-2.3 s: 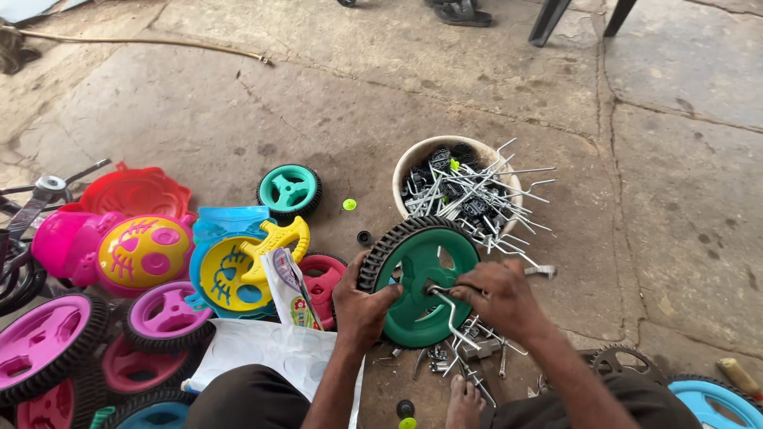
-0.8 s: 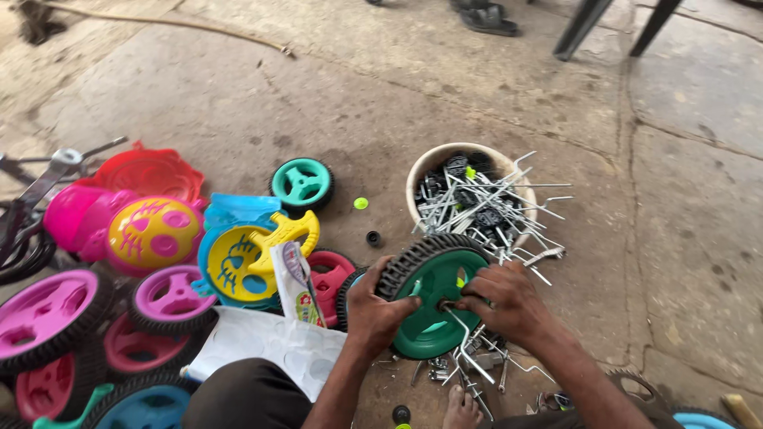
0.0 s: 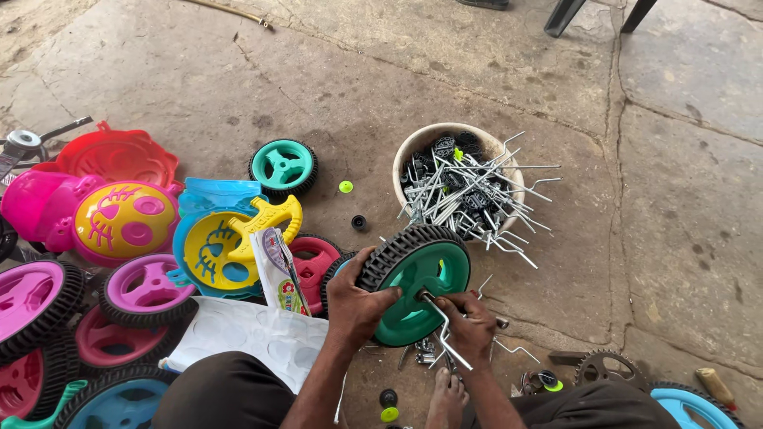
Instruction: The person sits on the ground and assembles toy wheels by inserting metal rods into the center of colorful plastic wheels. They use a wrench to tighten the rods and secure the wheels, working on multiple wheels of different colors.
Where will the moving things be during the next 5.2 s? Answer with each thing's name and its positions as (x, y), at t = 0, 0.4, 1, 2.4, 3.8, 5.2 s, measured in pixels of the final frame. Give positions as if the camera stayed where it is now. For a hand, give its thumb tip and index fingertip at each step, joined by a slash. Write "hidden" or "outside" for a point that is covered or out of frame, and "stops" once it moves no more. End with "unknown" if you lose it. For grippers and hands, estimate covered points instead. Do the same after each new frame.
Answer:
large green wheel with crank rod: (416, 287) (409, 278) (432, 264) (677, 359) (652, 349) (652, 349)
metal socket wrench: (465, 312) (464, 300) (523, 295) hidden hidden (390, 370)
large white sticker sheet: (253, 340) (253, 340) (253, 340) (253, 340) (253, 340) (278, 338)
folded printed sticker sheet: (279, 272) (279, 272) (279, 272) (279, 272) (279, 272) (253, 277)
left hand: (397, 292)/(381, 251) (388, 280)/(369, 243) (427, 264)/(394, 238) (494, 308)/(481, 301) (338, 268)/(332, 250) (325, 278)/(302, 283)
right hand: (439, 303)/(441, 299) (443, 299)/(449, 294) (526, 303)/(533, 271) (644, 339)/(651, 338) (358, 330)/(354, 320) (451, 316)/(462, 306)

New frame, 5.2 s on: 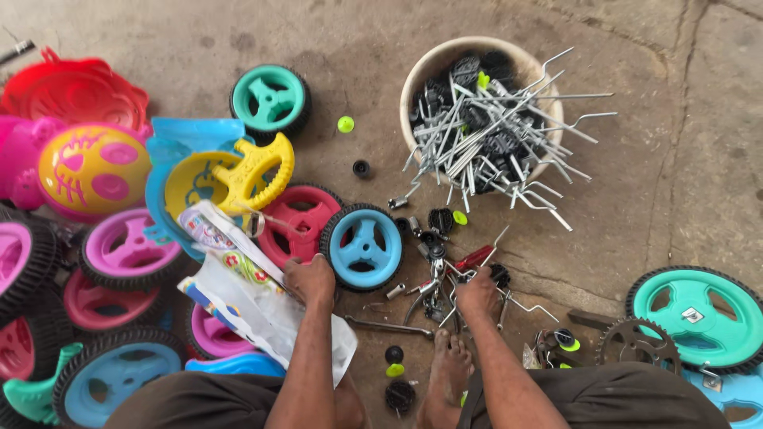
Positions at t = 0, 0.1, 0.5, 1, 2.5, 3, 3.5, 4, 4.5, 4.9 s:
bent metal crank rod: (477, 280) (471, 280) (486, 274) (412, 290) (419, 278) (417, 274) (414, 283) (416, 290) (416, 286) (410, 285)
large white sticker sheet: (265, 312) (265, 311) (254, 331) stops
folded printed sticker sheet: (232, 244) (230, 245) (223, 261) stops
left hand: (316, 245)/(290, 249) (318, 225)/(292, 226) (393, 286)/(381, 267) (414, 277)/(422, 269) (433, 278)/(426, 283) (434, 275)/(425, 277) (425, 270)/(426, 281) (399, 255)/(418, 282) (425, 276)/(417, 287) (418, 268)/(406, 278)
right hand: (462, 280)/(476, 269) (457, 280)/(474, 267) (471, 266)/(479, 260) (437, 310)/(427, 289) (467, 269)/(432, 278) (466, 266)/(442, 254) (457, 274)/(436, 255) (464, 276)/(426, 288) (455, 282)/(430, 301) (467, 275)/(447, 296)

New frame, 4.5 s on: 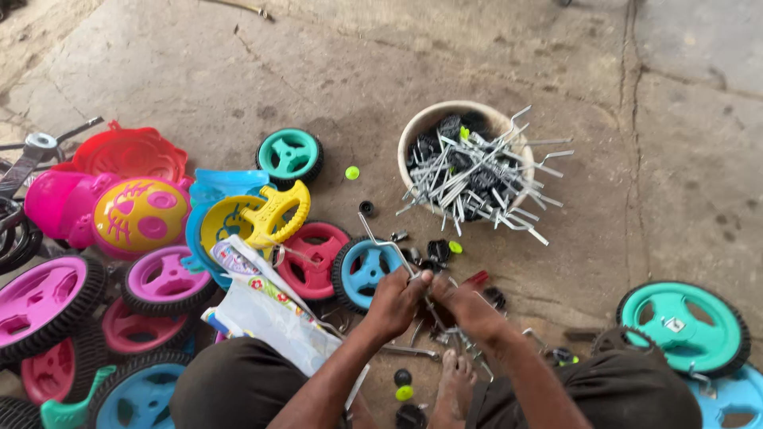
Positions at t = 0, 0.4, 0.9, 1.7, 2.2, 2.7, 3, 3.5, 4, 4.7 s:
bent metal crank rod: (417, 282) (412, 283) (410, 280) (393, 272) (367, 246) (399, 273) (402, 270) (383, 261) (388, 268) (350, 245)
left hand: (424, 274)/(418, 286) (418, 267)/(408, 278) (414, 261)/(406, 268) (396, 246)/(383, 261) (359, 225)/(362, 248) (412, 264)/(399, 254) (422, 272)/(406, 258) (394, 250)/(384, 240) (404, 263)/(396, 252) (346, 224)/(343, 226)
right hand: (448, 273)/(429, 294) (457, 267)/(443, 288) (420, 300)/(415, 311) (425, 291)/(415, 295) (445, 276)/(439, 274) (445, 266)/(410, 294) (436, 263)/(415, 288) (430, 279)/(424, 281) (418, 284)/(413, 290) (426, 288)/(425, 284)

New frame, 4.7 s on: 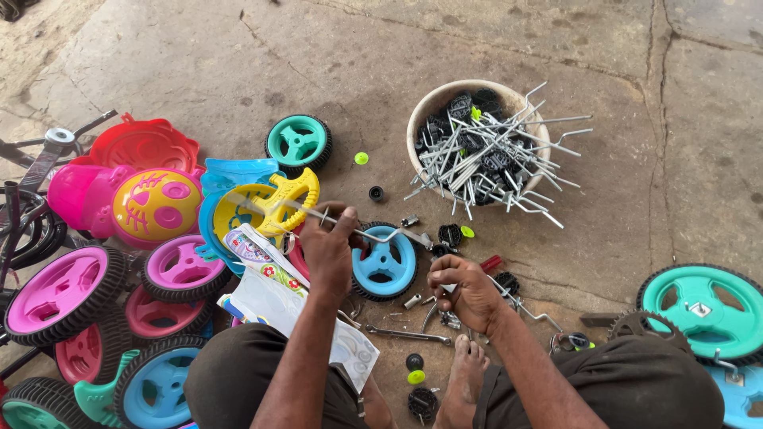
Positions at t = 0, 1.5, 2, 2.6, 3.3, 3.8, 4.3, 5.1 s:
bent metal crank rod: (355, 231) (457, 212) (477, 211) (453, 233) (444, 250) (432, 255) (424, 258) hidden
large red wheel with black tire: (303, 254) (338, 224) (363, 162) (428, 230) (430, 233) (437, 233) (434, 244) (410, 274)
folded printed sticker sheet: (265, 259) (269, 257) (289, 243) stops
left hand: (351, 211)/(349, 212) (347, 237)/(297, 223) (362, 209)/(318, 177) (388, 247)/(404, 240) (409, 259)/(409, 228) (430, 270)/(402, 208) (432, 268)/(415, 227) (417, 257)/(412, 258)
right hand: (434, 273)/(434, 270) (467, 208)/(448, 217) (481, 202)/(462, 211) (456, 227)/(449, 228) (445, 269)/(456, 273) (443, 275)/(446, 253) (441, 285)/(436, 265) (472, 228)/(464, 239)

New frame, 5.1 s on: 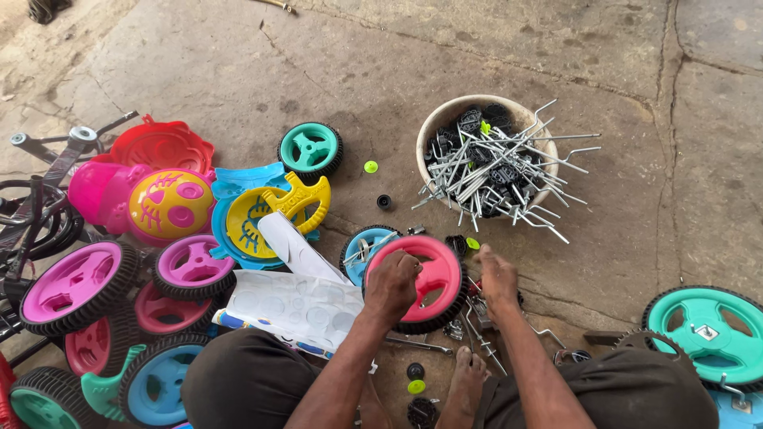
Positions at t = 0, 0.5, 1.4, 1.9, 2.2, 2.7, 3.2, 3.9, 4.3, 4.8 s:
bent metal crank rod: hidden hidden (479, 258) (442, 240) (449, 268) (455, 251) (445, 250) (441, 271) (447, 283) (446, 299)
large red wheel with black tire: (415, 281) (419, 285) (448, 277) (414, 254) (412, 262) (418, 255) (427, 258) (428, 284) (430, 294) (428, 301)
left hand: (422, 266)/(417, 267) (443, 274)/(437, 267) (427, 272)/(444, 274) (391, 247)/(416, 237) (389, 241)/(411, 234) (367, 245)/(400, 238) (379, 246)/(408, 236) (402, 271)/(422, 261) (414, 279)/(401, 263) (412, 287)/(391, 260)
right hand: (477, 240)/(469, 250) (425, 274)/(420, 267) (521, 239)/(497, 258) (486, 239)/(492, 226) (455, 265)/(461, 253) (462, 256)/(463, 252) (452, 259)/(466, 269) (442, 264)/(446, 260) (443, 282)/(442, 278) (450, 310)/(451, 297)

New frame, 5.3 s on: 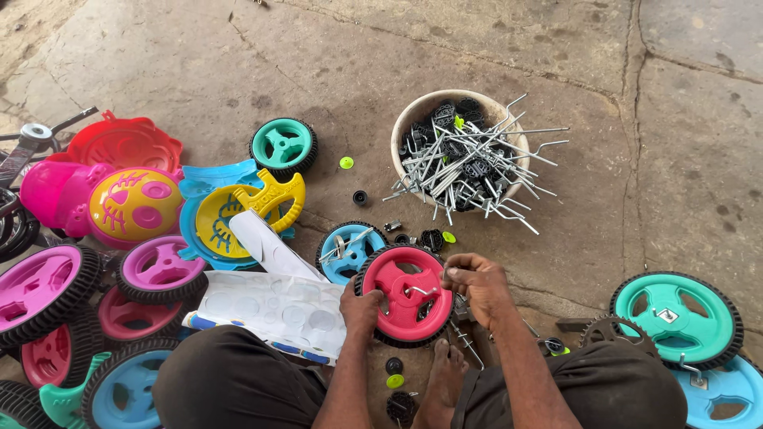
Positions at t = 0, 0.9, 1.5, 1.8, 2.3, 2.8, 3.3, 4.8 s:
bent metal crank rod: (422, 291) (422, 291) (412, 277) (413, 282) (408, 280) stops
large red wheel with black tire: (405, 294) (400, 293) (394, 290) (393, 292) (392, 288) stops
square metal washer: (448, 273) (418, 287) (399, 284) (399, 284) (398, 283) stops
left hand: (384, 282)/(356, 260) (378, 282)/(352, 262) (373, 283)/(350, 264) (374, 280)/(347, 261) (372, 274)/(354, 252) stops
right hand: (451, 271)/(450, 263) (442, 265)/(439, 260) (419, 278)/(418, 264) (403, 284)/(403, 274) (395, 284)/(394, 272) (399, 278)/(398, 269) (401, 283)/(391, 272) (400, 279)/(395, 265)

